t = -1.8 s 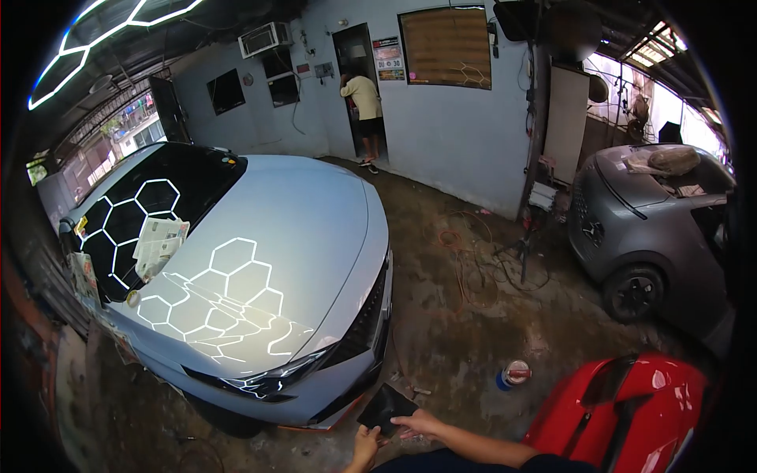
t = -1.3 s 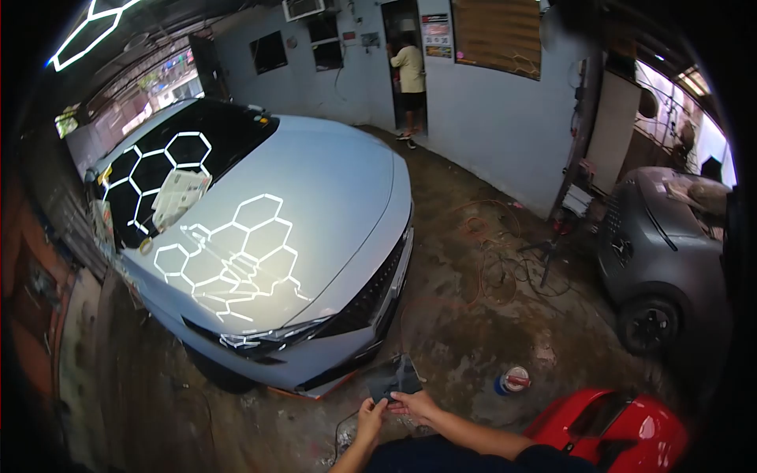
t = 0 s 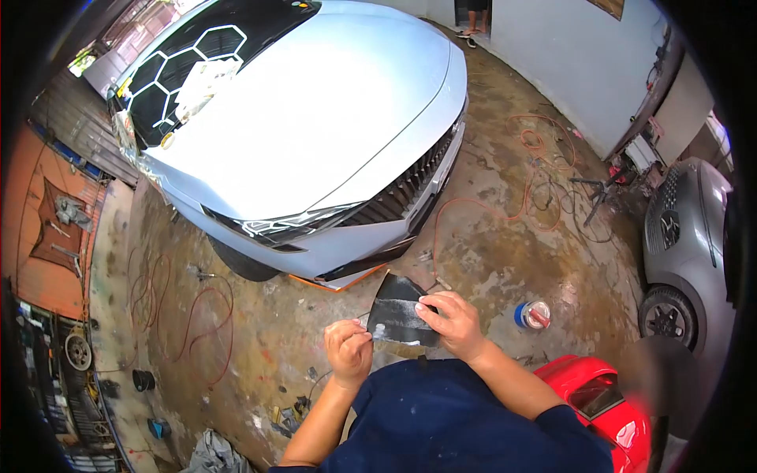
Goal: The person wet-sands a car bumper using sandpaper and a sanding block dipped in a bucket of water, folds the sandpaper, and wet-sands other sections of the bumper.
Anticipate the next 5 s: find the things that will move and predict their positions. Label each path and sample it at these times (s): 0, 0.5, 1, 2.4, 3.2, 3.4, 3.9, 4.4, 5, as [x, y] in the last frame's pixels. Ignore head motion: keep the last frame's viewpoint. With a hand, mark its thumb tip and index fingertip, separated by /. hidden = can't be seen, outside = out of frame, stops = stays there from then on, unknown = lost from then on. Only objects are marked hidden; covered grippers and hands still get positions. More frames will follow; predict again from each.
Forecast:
black sandpaper with yellow sanding block: [400, 315] [423, 307] [412, 304] [413, 308] [390, 290] [372, 282] [377, 312] [375, 371] [343, 400]
left hand: [365, 331]/[368, 335] [398, 328]/[389, 323] [410, 311]/[408, 297] [420, 298]/[410, 290] [406, 292]/[400, 283] [384, 289]/[384, 279] [380, 324]/[385, 317] [373, 385]/[384, 373] [340, 413]/[349, 394]
right hand: [430, 318]/[418, 309] [445, 309]/[439, 291] [417, 318]/[411, 294] [411, 338]/[408, 316] [471, 359]/[476, 361] [424, 338]/[430, 340] [326, 322]/[331, 325] [332, 350]/[336, 349] [332, 414]/[337, 412]

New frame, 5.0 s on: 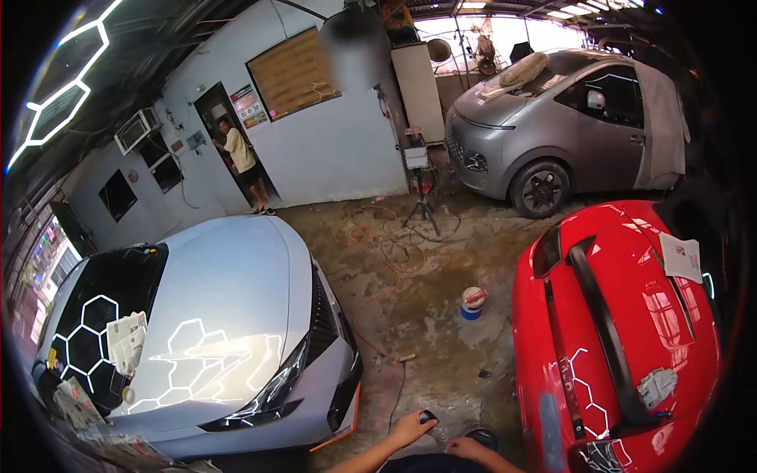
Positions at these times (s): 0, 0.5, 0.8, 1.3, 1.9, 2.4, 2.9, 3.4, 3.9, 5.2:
black sandpaper with yellow sanding block: [427, 417] [386, 457] hidden hidden hidden [388, 447] [381, 454] [375, 460] stops
left hand: [436, 422]/[426, 414] [394, 457]/[382, 456] [384, 464]/[371, 464] [388, 451]/[375, 450] [384, 455]/[370, 455] [394, 450]/[380, 448] [381, 466]/[369, 468] [382, 466]/[369, 467] [383, 465]/[370, 466] [386, 466]/[375, 467]
right hand: [443, 451]/[445, 449] [506, 472]/[505, 467] [531, 430]/[539, 404] unknown

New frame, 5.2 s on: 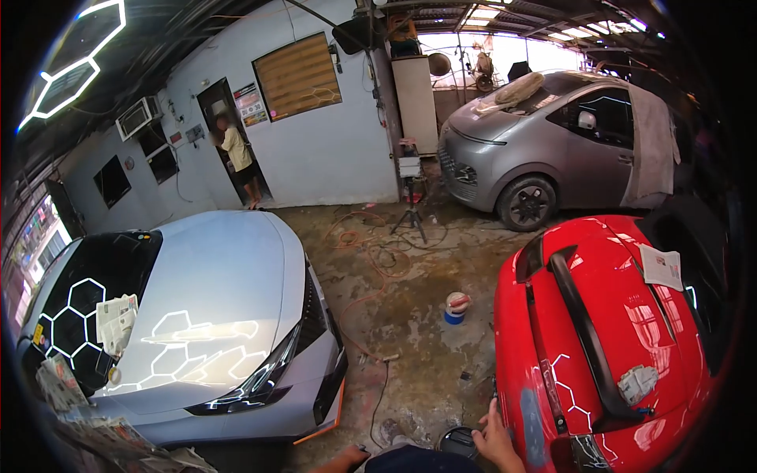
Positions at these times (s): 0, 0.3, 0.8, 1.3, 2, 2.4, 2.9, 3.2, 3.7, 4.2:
black sandpaper with yellow sanding block: [362, 449] [363, 448] hidden hidden outside [359, 460] [382, 421] [366, 427] [387, 435] outside
right hand: [477, 433]/[495, 402] [547, 373]/[576, 340] unknown

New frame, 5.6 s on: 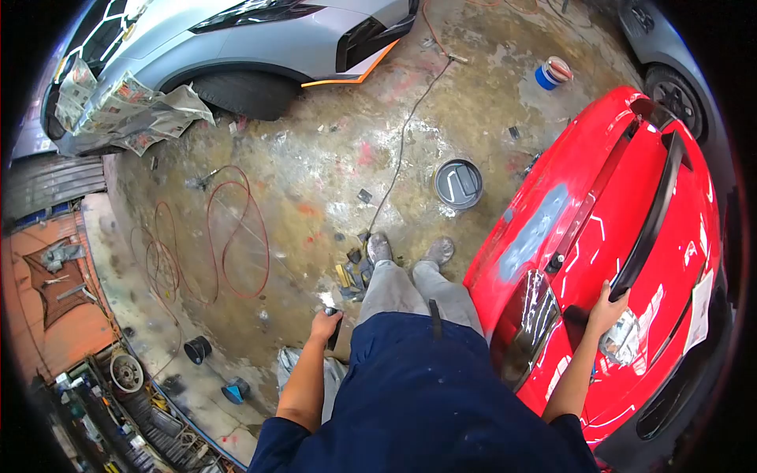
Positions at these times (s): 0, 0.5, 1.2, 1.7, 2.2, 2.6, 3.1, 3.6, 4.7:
black sandpaper with yellow sanding block: [335, 328] [328, 317] [452, 187] [448, 185] [524, 211] [559, 202] [560, 203] [569, 196] [544, 237]
left hand: [342, 312]/[333, 313] [337, 303]/[329, 300] [453, 192]/[451, 186] [452, 188]/[449, 186] [536, 208]/[528, 198] [566, 207]/[558, 196] [568, 210]/[553, 199] [575, 201]/[561, 193] [550, 247]/[544, 223]
right hand: [608, 281]/[629, 288] [610, 285]/[632, 293] [609, 308]/[627, 308] [607, 306]/[627, 305] [608, 281]/[637, 285] [635, 218]/[663, 216] [637, 215]/[662, 215] unknown

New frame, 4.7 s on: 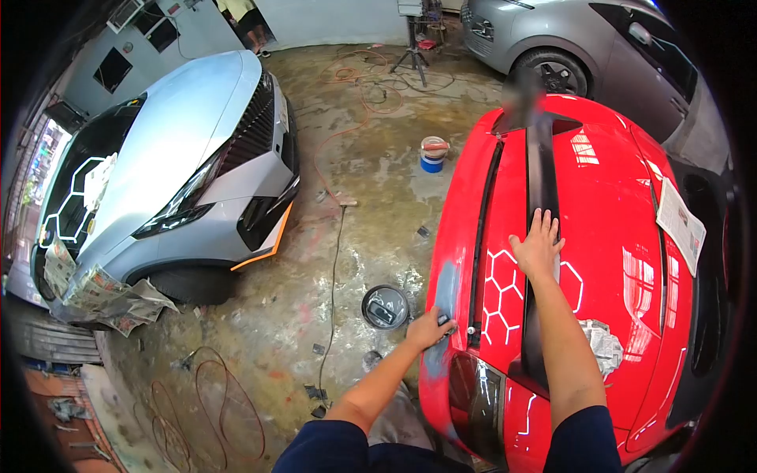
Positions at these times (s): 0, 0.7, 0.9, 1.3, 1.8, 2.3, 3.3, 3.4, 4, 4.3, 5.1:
black sandpaper with yellow sanding block: [444, 322] [424, 308] [425, 332] [431, 357] [430, 372] [436, 385] [289, 428] [283, 429] outside outside outside
left hand: [452, 326]/[439, 309] [434, 321]/[459, 296] [432, 341]/[456, 314] [432, 360]/[453, 328] [430, 374]/[450, 340] [436, 389]/[441, 354] [286, 417]/[280, 407] [279, 419]/[274, 410] [301, 462]/[299, 461] outside outside

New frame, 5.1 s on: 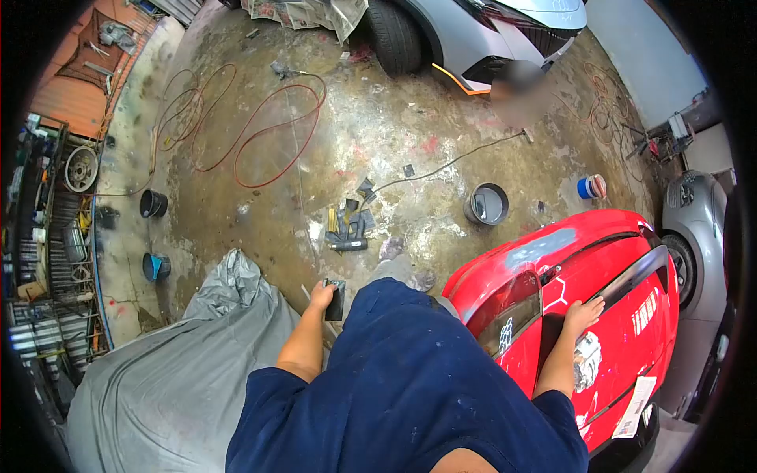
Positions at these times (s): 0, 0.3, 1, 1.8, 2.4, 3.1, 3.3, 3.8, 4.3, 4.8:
black sandpaper with yellow sanding block: [335, 300] [328, 304] [316, 291] [426, 158] [489, 166] [521, 235] [533, 224] [524, 190] [511, 185] [510, 214]
left hand: [334, 285]/[329, 283] [328, 289]/[322, 286] [319, 273]/[319, 271] [429, 146]/[418, 148] [476, 147]/[470, 153] [519, 130]/[508, 133] [534, 125]/[525, 130] [549, 111]/[541, 109] [547, 98]/[541, 100] [534, 110]/[527, 114]
right hand: [584, 303]/[603, 298] [584, 303]/[603, 298] [584, 304]/[603, 299] [501, 247]/[524, 242] [488, 179]/[501, 168] [520, 237]/[525, 245] [534, 233]/[547, 234] [520, 188]/[520, 201] [515, 183]/[508, 192] [509, 211]/[511, 224]

